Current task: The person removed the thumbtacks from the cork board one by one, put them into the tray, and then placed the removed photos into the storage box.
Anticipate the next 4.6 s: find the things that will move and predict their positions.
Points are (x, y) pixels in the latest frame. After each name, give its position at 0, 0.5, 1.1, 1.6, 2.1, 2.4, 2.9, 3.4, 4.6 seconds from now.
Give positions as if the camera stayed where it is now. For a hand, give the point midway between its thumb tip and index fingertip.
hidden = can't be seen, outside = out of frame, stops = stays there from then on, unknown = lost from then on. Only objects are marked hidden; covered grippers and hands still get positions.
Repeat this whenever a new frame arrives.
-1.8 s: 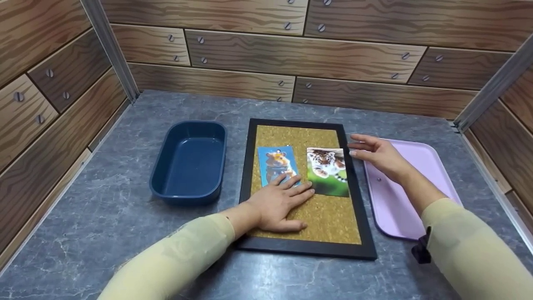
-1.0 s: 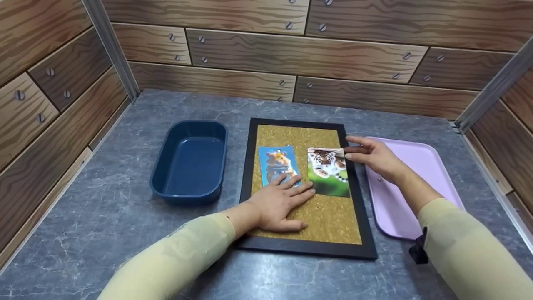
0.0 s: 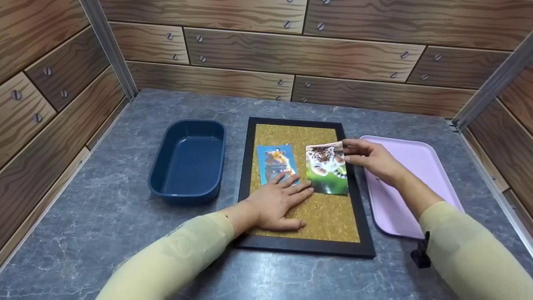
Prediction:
right hand: (348, 154) (347, 160) (347, 167) (348, 175) (348, 179) (347, 181) (348, 181) (348, 181) (353, 178)

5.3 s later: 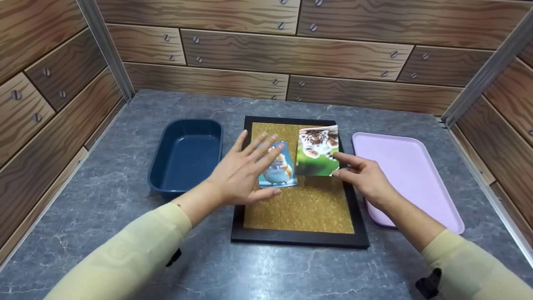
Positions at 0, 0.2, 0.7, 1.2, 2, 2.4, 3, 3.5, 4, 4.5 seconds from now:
tiger photo: (317, 152) (313, 150) (298, 147) (281, 147) (263, 144) (253, 141) (236, 137) (217, 135) (203, 135) (198, 139)
left hand: (289, 170) (280, 162) (250, 152) (221, 156) (176, 170) (174, 172) unknown
right hand: (339, 167) (334, 166) (320, 164) (304, 163) (287, 161) (278, 158) (261, 153) (243, 152) (229, 152) (222, 157)

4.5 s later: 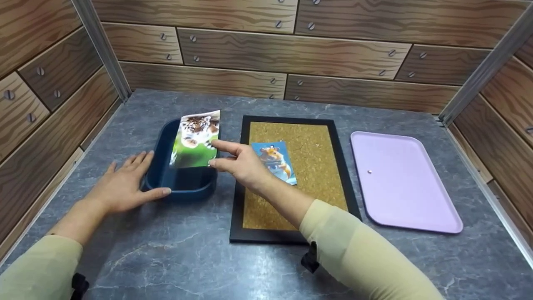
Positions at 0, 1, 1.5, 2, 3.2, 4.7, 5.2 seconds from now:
tiger photo: (196, 139) (189, 144) (188, 146) (188, 149) (181, 155) (185, 159) (185, 167)
right hand: (220, 156) (211, 159) (209, 159) (209, 160) (198, 166) (202, 166) (206, 164)

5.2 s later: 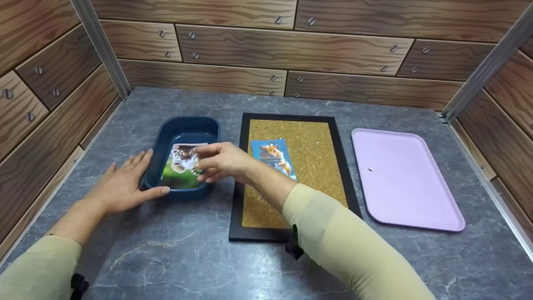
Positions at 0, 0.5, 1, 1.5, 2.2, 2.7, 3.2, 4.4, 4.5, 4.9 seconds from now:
right hand: (205, 162) (212, 155) (237, 144) (265, 136) (284, 128) (290, 128) (291, 134) (285, 139) stops

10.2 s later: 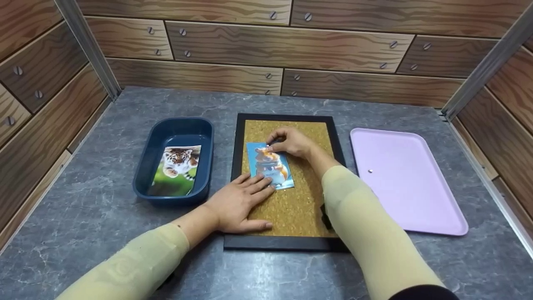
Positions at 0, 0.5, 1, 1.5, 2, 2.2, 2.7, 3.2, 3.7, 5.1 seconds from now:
silver thumbtack: (267, 147) (267, 146) (267, 146) (269, 147) (269, 146) (269, 146) (270, 145) (271, 143) (273, 134) (332, 127)
right hand: (275, 151) (276, 151) (277, 152) (278, 151) (278, 151) (278, 151) (278, 149) (278, 147) (281, 139) (338, 134)

